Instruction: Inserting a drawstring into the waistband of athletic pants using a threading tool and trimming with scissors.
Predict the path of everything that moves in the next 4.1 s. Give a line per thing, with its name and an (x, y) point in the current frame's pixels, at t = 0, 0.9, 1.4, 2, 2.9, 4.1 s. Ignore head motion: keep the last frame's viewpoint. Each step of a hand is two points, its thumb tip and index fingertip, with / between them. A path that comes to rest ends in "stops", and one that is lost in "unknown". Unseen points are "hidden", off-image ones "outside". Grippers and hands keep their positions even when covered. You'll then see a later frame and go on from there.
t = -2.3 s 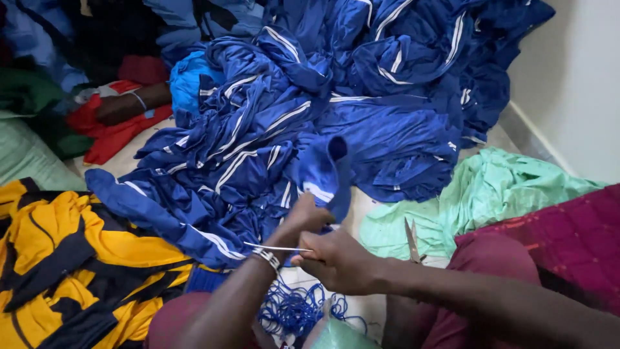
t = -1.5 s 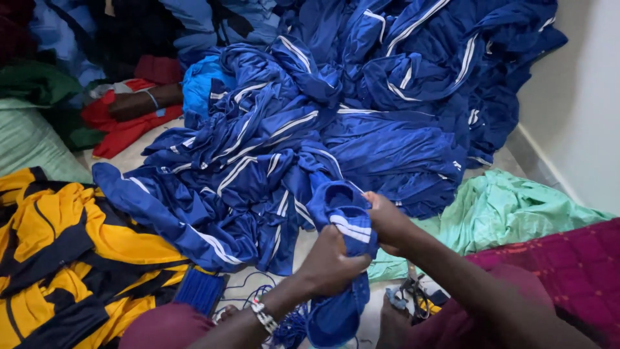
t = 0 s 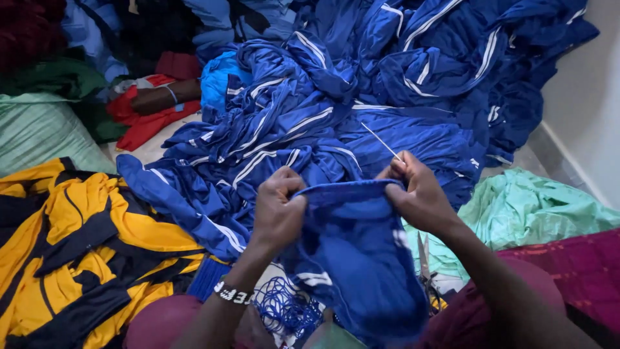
blue athletic pants with white stripes: (354, 252) (337, 256) (341, 262) (340, 272) (338, 267) (325, 240)
thin metal threading tool: (382, 142) (344, 193) (347, 206) hidden hidden hidden
blue drawstring cord: (288, 308) (273, 307) (279, 302) (275, 298) stops
left hand: (300, 203)/(311, 204) (322, 216)/(331, 194) (330, 232)/(341, 202) (330, 244)/(343, 214) (327, 214)/(324, 212) (272, 213)/(296, 192)
right hand: (387, 192)/(384, 181) (382, 185)/(394, 214) (367, 195)/(384, 225) (347, 224)/(362, 223) (327, 208)/(326, 199) (356, 176)/(356, 173)

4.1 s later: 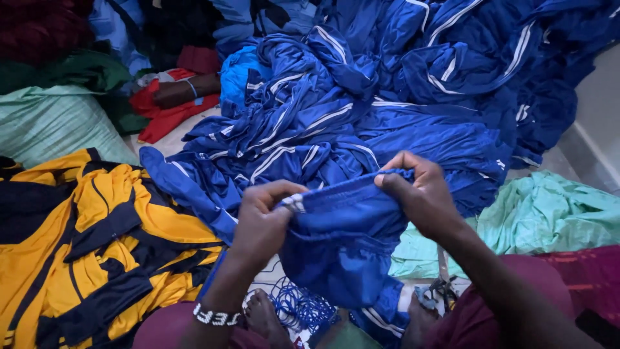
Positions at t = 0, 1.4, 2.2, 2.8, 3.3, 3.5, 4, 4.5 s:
blue athletic pants with white stripes: (344, 247) (338, 261) (359, 248) (357, 251) (366, 268) (370, 265) (368, 283) (358, 235)
left hand: (291, 218)/(316, 197) (323, 223)/(327, 219) (307, 226)/(328, 204) (306, 230)/(330, 207) (344, 230)/(347, 233) (348, 234)/(349, 234) (351, 233)/(344, 238) (318, 210)/(319, 214)
right hand: (378, 183)/(378, 179) (350, 215)/(358, 210) (381, 185)/(391, 191) (367, 196)/(369, 190) (363, 205)/(372, 212) (372, 193)/(381, 202) (357, 198)/(351, 216) (411, 171)/(410, 183)

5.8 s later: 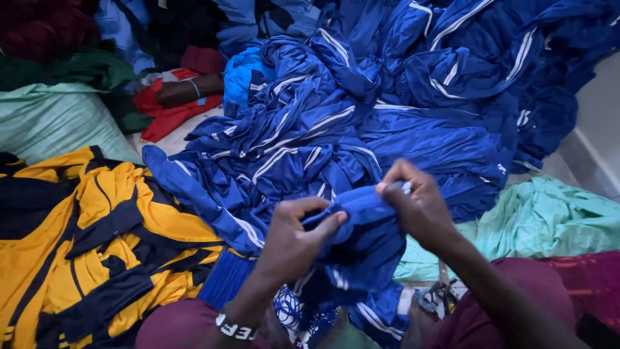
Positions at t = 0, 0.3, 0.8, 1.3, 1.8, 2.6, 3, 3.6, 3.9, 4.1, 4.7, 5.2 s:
blue athletic pants with white stripes: (358, 252) (353, 253) (353, 268) (357, 274) (354, 266) (362, 260) (368, 279) (363, 269) (364, 266) (368, 253) (364, 263) (369, 264)
left hand: (338, 223)/(340, 217) (329, 214)/(330, 215) (332, 227)/(338, 221) (341, 227)/(346, 228) (344, 215)/(330, 246) (337, 224)/(340, 221) (355, 238)/(354, 240) (339, 221)/(344, 218) (323, 232)/(342, 209) (317, 227)/(340, 211) (346, 225)/(350, 225) (346, 224)/(350, 224)
right hand: (374, 187)/(377, 191) (372, 192)/(370, 190) (340, 229)/(334, 209) (346, 205)/(356, 214) (363, 198)/(365, 218) (361, 209)/(370, 208) (348, 227)/(339, 222) (349, 214)/(352, 204) (363, 217)/(360, 207) (387, 202)/(390, 189) (369, 213)/(370, 212) (382, 212)/(380, 210)

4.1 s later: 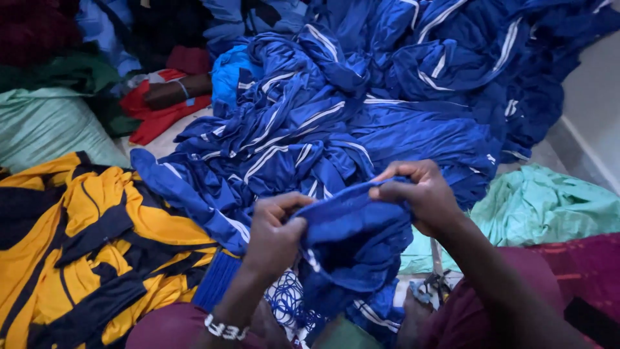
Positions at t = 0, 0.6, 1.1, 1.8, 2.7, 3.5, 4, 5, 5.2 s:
blue athletic pants with white stripes: (356, 247) (353, 257) (357, 258) (353, 261) (355, 269) (354, 258) (345, 261) stops
left hand: (304, 224)/(327, 207) (333, 221)/(337, 220) (333, 220)/(337, 219) (328, 217)/(331, 224) (327, 237)/(329, 247) (327, 223)/(330, 231) (322, 214)/(328, 216) (324, 227)/(328, 230) (322, 226)/(325, 231)
right hand: (374, 195)/(376, 182) (356, 207)/(357, 206) (369, 205)/(367, 204) (352, 208)/(351, 202) (356, 231)/(353, 226) (350, 207)/(349, 199) (340, 214)/(340, 207) (343, 219)/(350, 219) (340, 222)/(344, 220)

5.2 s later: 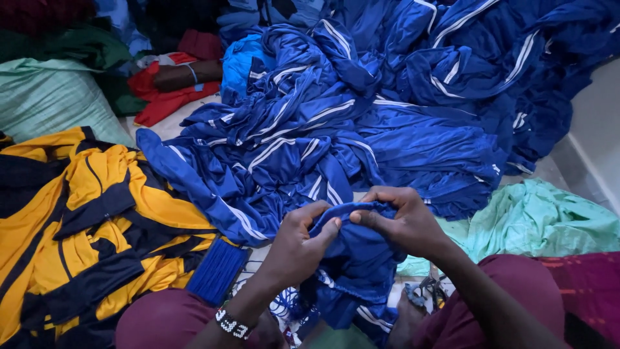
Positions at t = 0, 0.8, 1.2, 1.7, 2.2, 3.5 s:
blue athletic pants with white stripes: (356, 264) (355, 259) (363, 263) (356, 275) (359, 261) (358, 280)
left hand: (337, 222)/(340, 228) (329, 218)/(336, 227) (346, 230)/(348, 238) (342, 227)/(343, 228) (340, 226)/(344, 223) (354, 230)/(348, 240)
right hand: (355, 221)/(359, 219) (362, 213)/(366, 217) (381, 205)/(391, 216) (348, 227)/(348, 207) (363, 212)/(370, 213) (356, 200)/(357, 221)

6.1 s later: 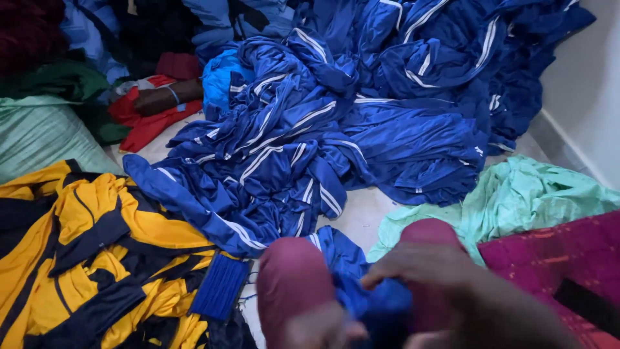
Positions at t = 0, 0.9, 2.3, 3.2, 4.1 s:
blue athletic pants with white stripes: (363, 291) (354, 254) (352, 254) (366, 254) (360, 237)
left hand: (355, 310)/(345, 312) (309, 229)/(326, 207) (334, 212)/(335, 207) (353, 216)/(353, 215) (317, 205)/(318, 235)
right hand: outside/(371, 287) (355, 207)/(359, 205) (361, 192)/(355, 194) (374, 192)/(374, 199) (420, 154)/(414, 172)

